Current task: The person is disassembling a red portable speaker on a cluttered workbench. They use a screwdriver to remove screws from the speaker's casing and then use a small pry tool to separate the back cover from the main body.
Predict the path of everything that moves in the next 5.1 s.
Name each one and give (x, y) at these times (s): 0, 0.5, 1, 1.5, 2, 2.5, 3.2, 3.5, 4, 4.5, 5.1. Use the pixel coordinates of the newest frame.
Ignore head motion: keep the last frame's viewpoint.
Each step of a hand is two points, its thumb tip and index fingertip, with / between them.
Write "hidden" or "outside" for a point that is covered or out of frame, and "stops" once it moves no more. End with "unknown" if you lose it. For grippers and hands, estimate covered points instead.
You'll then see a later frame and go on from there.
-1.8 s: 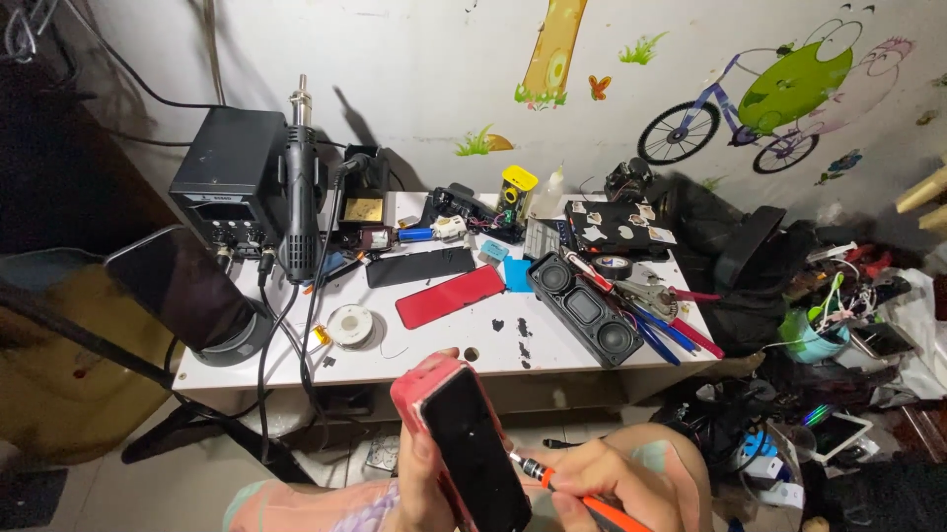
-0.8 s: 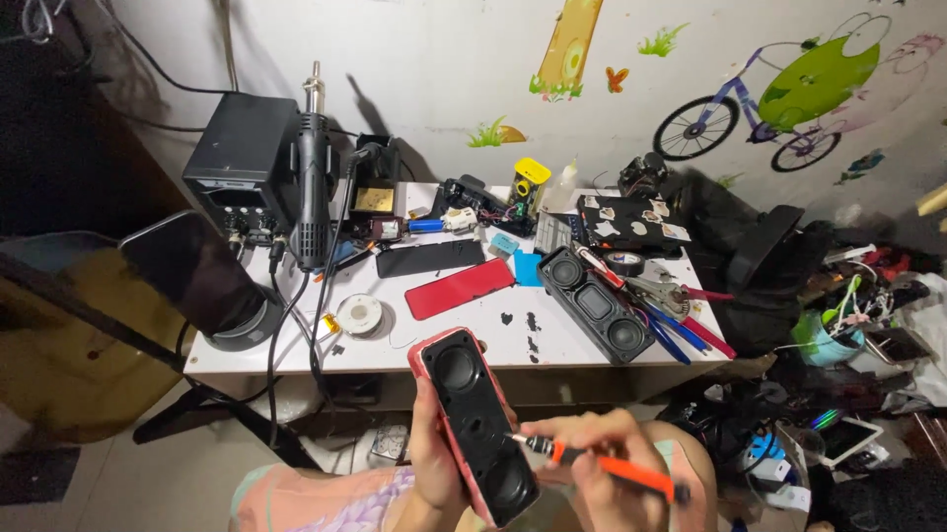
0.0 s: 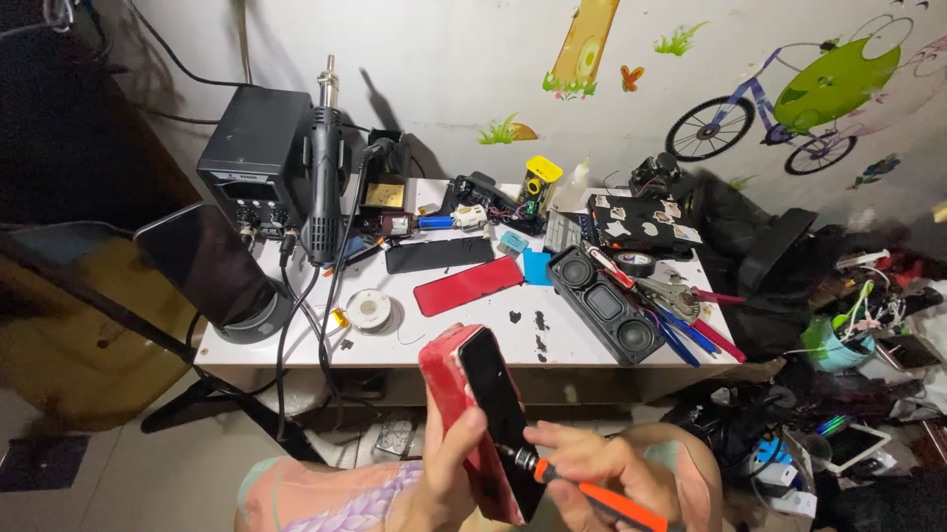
red portable speaker: (481, 423) (503, 408) (491, 408) (475, 401) (475, 410) (487, 400) (480, 403) (475, 402) (464, 397) (448, 389) (457, 389)
orange and black precision screwdriver: (589, 489) (610, 473) (571, 447) (539, 435) (589, 473) (600, 477) (601, 470) (597, 446) (589, 462) (547, 504) (530, 488)
left hand: (478, 409)/(463, 335) (496, 397)/(495, 348) (492, 383)/(489, 335) (481, 383)/(470, 333) (466, 386)/(475, 354) (485, 395)/(475, 335) (480, 399)/(470, 341) (474, 398)/(464, 340) (473, 394)/(446, 330) (463, 395)/(397, 326) (470, 391)/(413, 325)
right hand: (560, 479)/(565, 475) (572, 451)/(580, 459) (525, 440)/(548, 440) (506, 438)/(521, 431) (543, 472)/(552, 464) (552, 476)/(567, 464) (551, 460)/(572, 457) (555, 445)/(565, 450) (542, 459)/(561, 451) (508, 475)/(526, 478) (516, 475)/(528, 483)

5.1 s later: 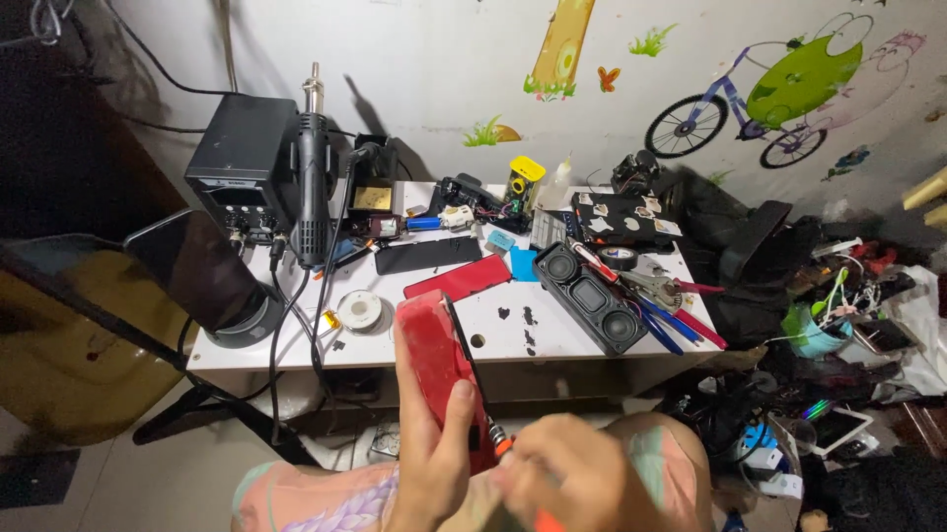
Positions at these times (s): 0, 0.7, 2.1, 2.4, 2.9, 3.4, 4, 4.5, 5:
red portable speaker: (447, 381) (452, 385) (466, 399) (474, 411) (477, 415) (478, 413) (482, 411) (472, 385) (478, 406)
orange and black precision screwdriver: (519, 473) (606, 462) (613, 447) (596, 433) (600, 440) (607, 448) (600, 456) (535, 476) (592, 443)
left hand: (459, 383)/(402, 322) (455, 382)/(414, 322) (473, 399)/(432, 331) (481, 412)/(447, 334) (485, 417)/(451, 335) (494, 421)/(447, 333) (498, 417)/(449, 332) (495, 411)/(430, 334) (493, 412)/(438, 328)
right hand: (505, 461)/(517, 469) (570, 441)/(572, 456) (578, 434)/(582, 430) (558, 418)/(566, 411) (564, 434)/(569, 419) (564, 431)/(571, 419) (556, 440)/(565, 431) (508, 439)/(521, 439) (551, 424)/(553, 422)

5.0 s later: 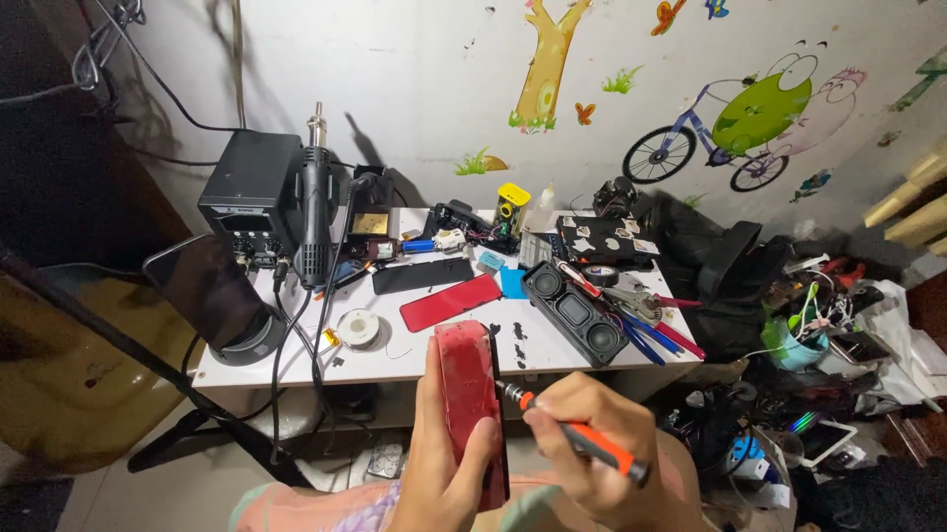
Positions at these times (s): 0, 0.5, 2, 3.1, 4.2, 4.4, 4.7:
red portable speaker: (471, 412) (469, 411) (405, 386) (437, 402) (398, 391) (438, 404) (479, 423)
orange and black precision screwdriver: (571, 429) (541, 464) (514, 340) (524, 335) stops
long screwdriver with American flag handle: (584, 284) (584, 284) (584, 284) (584, 284) (587, 244) (641, 203) (738, 246)
left hand: (485, 417)/(432, 340) (487, 424)/(433, 348) (396, 393)/(408, 346) (431, 384)/(415, 336) (394, 398)/(347, 315) (392, 335)/(447, 354) (446, 391)/(445, 331)
right hand: (537, 422)/(539, 420) (519, 451)/(520, 441) (471, 363)/(506, 321) (589, 245)/(577, 236) (587, 251)/(574, 223) (644, 212)/(636, 171) (779, 237)/(852, 189)

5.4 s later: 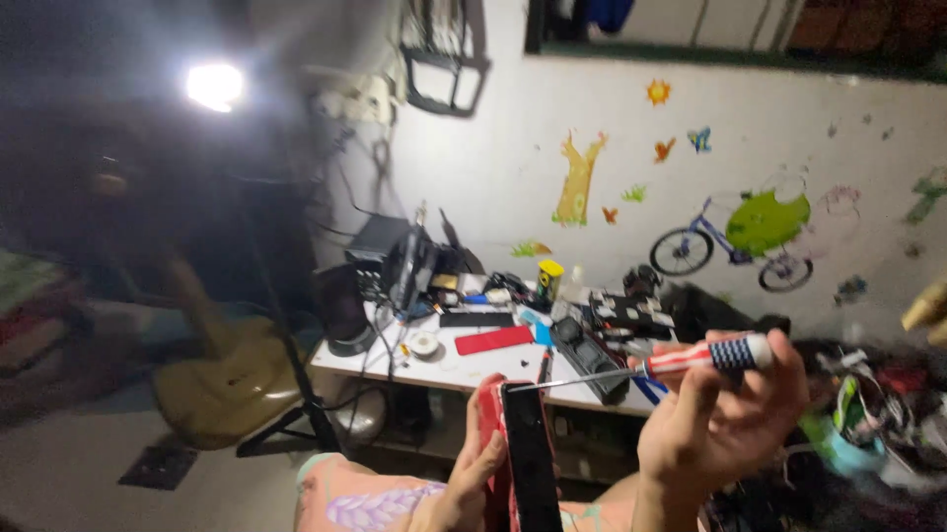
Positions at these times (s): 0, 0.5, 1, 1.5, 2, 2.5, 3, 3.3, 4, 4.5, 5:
red portable speaker: (519, 460) (502, 476) (480, 421) (461, 403) (462, 409) (458, 411) (453, 410) (452, 413) (452, 412) (485, 314) (485, 300)
long screwdriver with American flag handle: (666, 364) (689, 384) (620, 358) (587, 356) (580, 362) (570, 355) (554, 351) (553, 355) (605, 344) (648, 341) (685, 344)
left hand: (504, 427)/(496, 375) (501, 454)/(466, 377) (491, 409)/(461, 359) (473, 397)/(448, 358) (474, 401)/(451, 374) (470, 400)/(449, 373) (464, 396)/(443, 374) (462, 397)/(443, 377) (451, 393)/(439, 373) (496, 343)/(502, 294) (491, 313)/(505, 275)
right hand: (711, 364)/(775, 345) (720, 392)/(799, 356) (672, 348)/(682, 347) (619, 331)/(600, 327) (603, 360)/(603, 335) (587, 344)/(602, 327) (563, 349)/(592, 319) (546, 349)/(562, 330) (602, 334)/(618, 319) (646, 329)/(663, 319) (673, 330)/(694, 321)

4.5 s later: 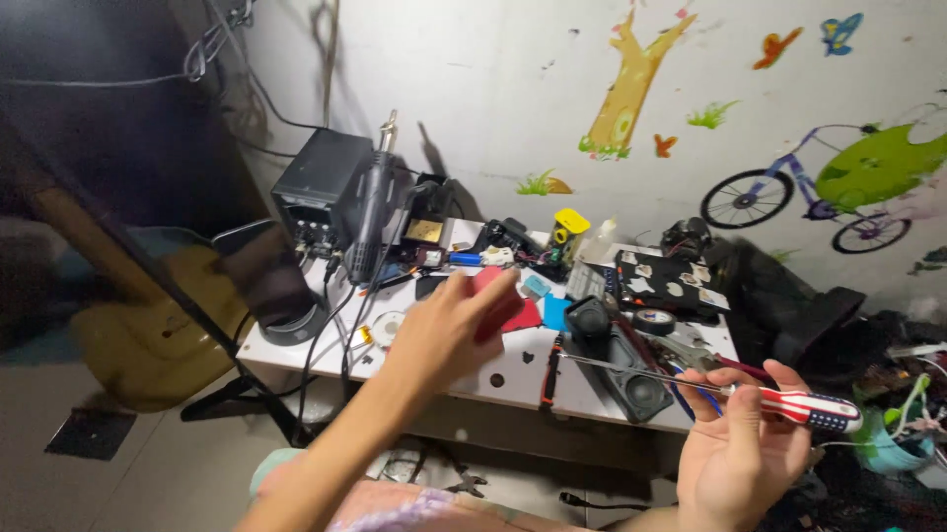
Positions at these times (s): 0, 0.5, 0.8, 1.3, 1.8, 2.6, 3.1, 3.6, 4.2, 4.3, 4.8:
red portable speaker: (485, 306) (486, 284) (372, 287) (310, 370) (305, 365) (481, 406) (488, 410) (457, 402) (451, 404) (445, 398) (437, 392)
long screwdriver with American flag handle: (740, 393) (800, 400) (746, 380) (456, 349) (502, 303) (551, 375) (565, 381) (657, 350) (664, 343) (666, 347) (653, 339)
left hand: (498, 347)/(512, 279) (494, 302)/(518, 248) (392, 273)/(349, 207) (274, 350)/(258, 290) (262, 347)/(259, 290) (437, 367)/(456, 316) (463, 373)/(476, 328) (442, 365)/(438, 319) (425, 377)/(464, 340) (413, 372)/(457, 337) (420, 372)/(434, 329)
right hand: (747, 386)/(771, 363) (789, 387)/(820, 369) (737, 371)/(720, 373) (476, 349)/(466, 353) (507, 316)/(504, 316) (486, 405)/(516, 373) (511, 409)/(525, 379) (660, 362)/(627, 370) (662, 350)/(664, 334) (666, 358)/(661, 334) (712, 347)/(703, 347)

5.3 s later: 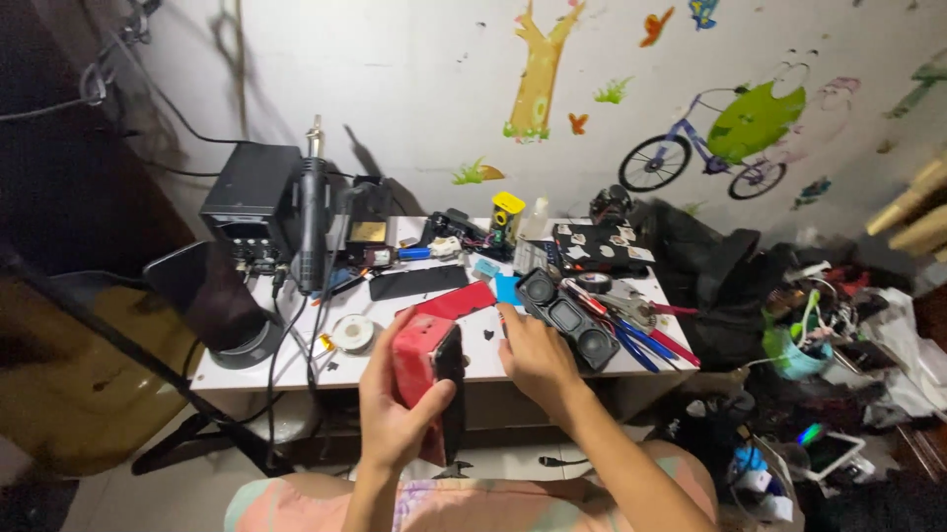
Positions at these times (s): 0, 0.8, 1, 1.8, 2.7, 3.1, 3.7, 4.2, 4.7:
red portable speaker: (429, 384) (449, 403) (445, 404) (442, 405) (438, 408) (437, 402) (426, 400) (417, 393) (420, 388)
orange and black precision screwdriver: (522, 364) (547, 421) (529, 430) (514, 440) (534, 408) (525, 426) (519, 418) (525, 405) (481, 447)
left hand: (449, 378)/(411, 309) (477, 383)/(424, 322) (447, 384)/(416, 322) (429, 389)/(413, 336) (419, 376)/(416, 334) (424, 375)/(407, 334) (418, 381)/(389, 340) (417, 391)/(390, 341) (422, 393)/(391, 344)
right hand: (504, 342)/(500, 312) (539, 409)/(539, 404) (522, 422)/(521, 415) (507, 428)/(507, 434) (525, 387)/(533, 407) (514, 407)/(517, 419) (508, 402)/(513, 420) (507, 396)/(521, 408) (476, 447)/(479, 439)

